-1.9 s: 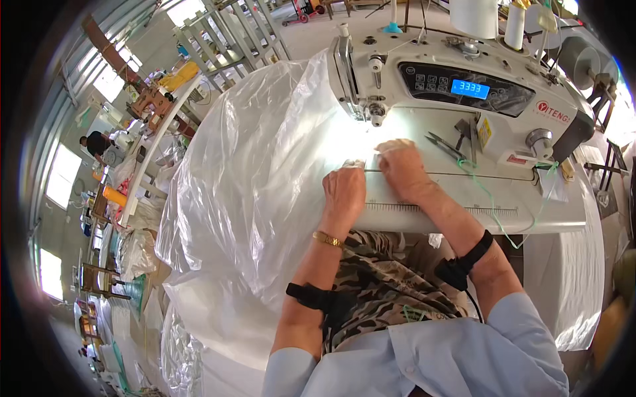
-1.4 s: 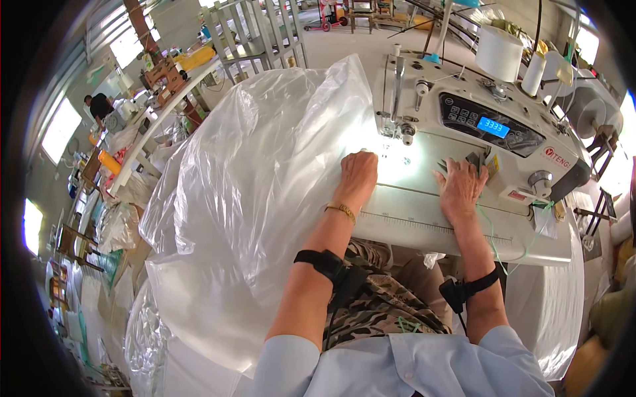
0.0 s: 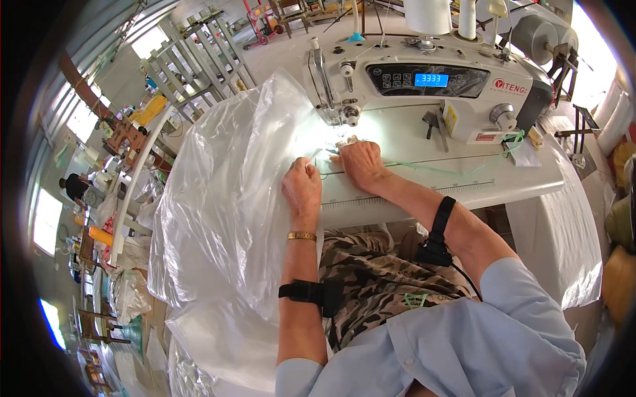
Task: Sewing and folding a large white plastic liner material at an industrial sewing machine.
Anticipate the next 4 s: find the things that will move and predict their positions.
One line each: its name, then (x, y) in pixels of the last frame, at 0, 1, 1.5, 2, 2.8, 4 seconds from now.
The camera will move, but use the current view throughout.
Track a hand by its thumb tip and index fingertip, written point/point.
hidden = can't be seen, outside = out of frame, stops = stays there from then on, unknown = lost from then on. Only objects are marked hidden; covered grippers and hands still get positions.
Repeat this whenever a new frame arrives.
white bag with clear plastic liner: (229, 208) (226, 264) (249, 282) (266, 253) (225, 245) hidden
large white woven bag with liner: hidden outside outside outside hidden (220, 294)
thread snips on green cord: (335, 151) (417, 138) stops
left hand: (309, 166)/(307, 162) (320, 178)/(310, 167) (314, 346)/(285, 349) (319, 339)/(302, 357) (248, 377)/(242, 360) unknown
right hand: (336, 155)/(347, 157) (339, 165)/(332, 151) (313, 178)/(316, 160) (316, 184)/(321, 179) (217, 259)/(220, 230) (294, 282)/(302, 287)

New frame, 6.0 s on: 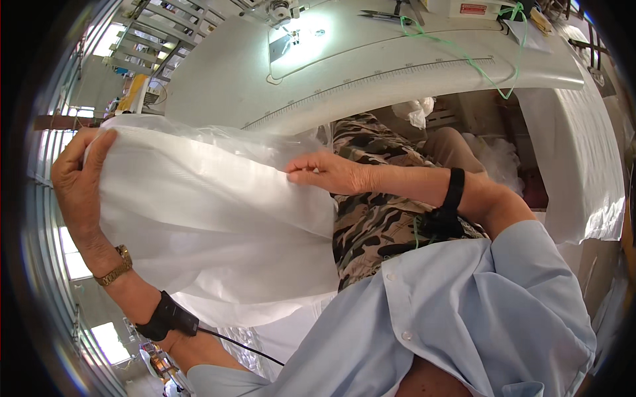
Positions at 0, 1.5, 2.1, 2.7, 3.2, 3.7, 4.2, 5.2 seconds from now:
large white woven bag with liner: (214, 218) (254, 138) (244, 141) (250, 142) (278, 138) (248, 174) (235, 179) (261, 255)
white woven plastic sheet: (576, 164) (587, 152) (589, 152) (617, 180) (599, 179) (560, 163) (613, 122) (307, 102)
left hand: (109, 135)/(110, 139) (412, 166)/(401, 155) (412, 175)/(400, 165) (447, 209)/(457, 151) (468, 176)/(490, 170) (455, 191)/(469, 187) (428, 189)/(409, 97) (163, 214)/(173, 211)
right hand: (289, 176)/(286, 177) (578, 233)/(579, 236) (594, 221)/(588, 220) (552, 167)/(543, 167) (512, 209)/(506, 190) (596, 242)/(596, 229) (457, 128)/(466, 82) (328, 127)/(304, 88)

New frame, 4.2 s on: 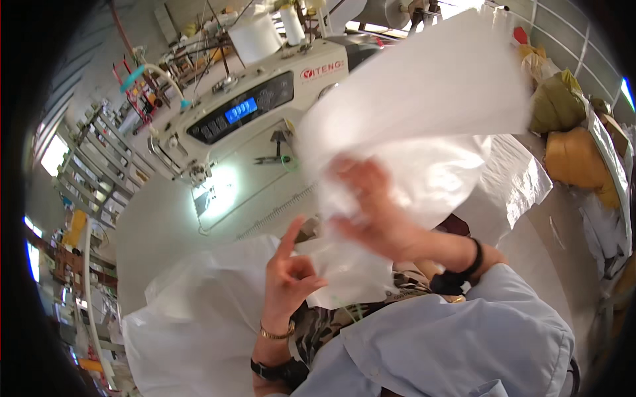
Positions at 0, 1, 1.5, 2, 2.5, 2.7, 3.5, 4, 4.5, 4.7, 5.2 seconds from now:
large white woven bag with liner: (194, 323) (242, 391) outside outside (256, 317) (253, 291) (249, 297) (250, 297) (253, 310) (254, 315) (261, 317)
white woven plastic sheet: (417, 149) (234, 245) (203, 288) (229, 272) (281, 219) (288, 213) (249, 228) (285, 248) (282, 247) (287, 255) (296, 264)
left hand: (330, 274)/(297, 220) (138, 355)/(146, 353) unknown
right hand: (333, 226)/(324, 194) (254, 260)/(228, 235) (239, 270)/(218, 243) (226, 279)/(205, 254) (260, 271)/(235, 250) (261, 275)/(235, 259) (227, 265)/(216, 269) (243, 218)/(240, 209) (249, 223)/(242, 208) (247, 228)/(245, 221) (253, 230)/(244, 228)

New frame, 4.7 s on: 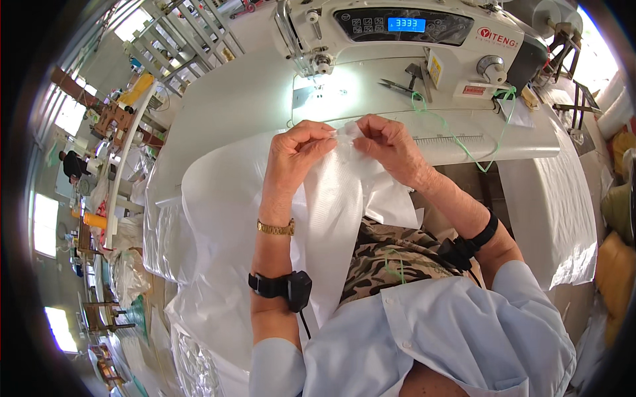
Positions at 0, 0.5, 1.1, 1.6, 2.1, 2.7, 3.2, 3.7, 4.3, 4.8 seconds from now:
large white woven bag with liner: (313, 238) (327, 247) (326, 250) (303, 246) (301, 247) (308, 236) (298, 237) (303, 237) stops
white woven plastic sheet: (383, 194) (395, 210) (392, 208) (394, 219) (390, 220) (396, 205) (400, 197) (396, 197) stops
left hand: (335, 142)/(333, 140) (355, 152)/(348, 146) (354, 149)/(342, 150) (311, 160)/(296, 162) (278, 146)/(275, 115) (296, 109)/(274, 124) (281, 104)/(259, 125) (265, 100)/(253, 123) (267, 101)/(250, 125) (272, 97)/(252, 121)
right hand: (354, 145)/(355, 137) (365, 151)/(358, 145) (373, 155)/(367, 154) (383, 137)/(385, 145) (373, 123)/(375, 122) (364, 197)/(364, 193) (329, 220)/(314, 211) (336, 221)/(321, 225) (340, 214)/(335, 229) (345, 228)/(343, 245)

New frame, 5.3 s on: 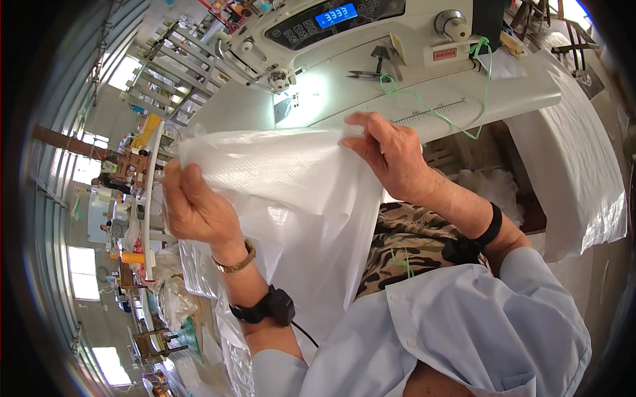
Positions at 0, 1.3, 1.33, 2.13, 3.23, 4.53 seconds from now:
large white woven bag with liner: (303, 223) (333, 231) (333, 231) (330, 241) (304, 220) (324, 204)
left hand: (186, 160)/(183, 156) (309, 141)/(303, 160) (312, 141)/(305, 160) (333, 134)/(322, 157) (285, 98)/(278, 117) (303, 107)/(297, 109)
right hand: (346, 144)/(354, 132) (343, 153)/(334, 131) (337, 153)/(339, 141) (359, 169)/(344, 128) (300, 113)/(318, 122) (317, 115)/(313, 112)

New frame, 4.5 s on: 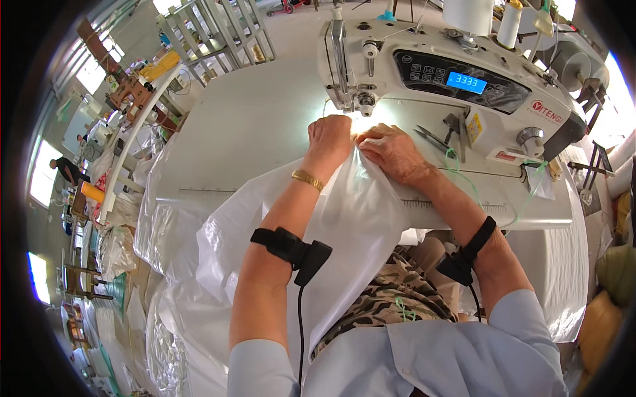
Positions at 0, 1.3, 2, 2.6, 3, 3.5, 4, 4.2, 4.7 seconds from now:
large white woven bag with liner: (333, 243) (302, 245) (308, 237) (302, 241) (302, 247) (300, 241) (275, 241) (273, 241) (267, 254)
left hand: (354, 135)/(346, 134) (342, 174)/(344, 148) (342, 155)/(344, 142) (341, 159)/(343, 147) (341, 160)/(345, 146) (342, 156)/(343, 141) (313, 320)/(295, 297) (294, 342)/(289, 328) (248, 355)/(249, 345)
right hand: (367, 152)/(364, 146) (353, 154)/(354, 146) (356, 128)/(362, 122) (359, 112)/(362, 115) (359, 112)/(363, 110) (356, 112)/(362, 107) (381, 258)/(383, 249) (359, 252)/(358, 247) (320, 324)/(313, 330)

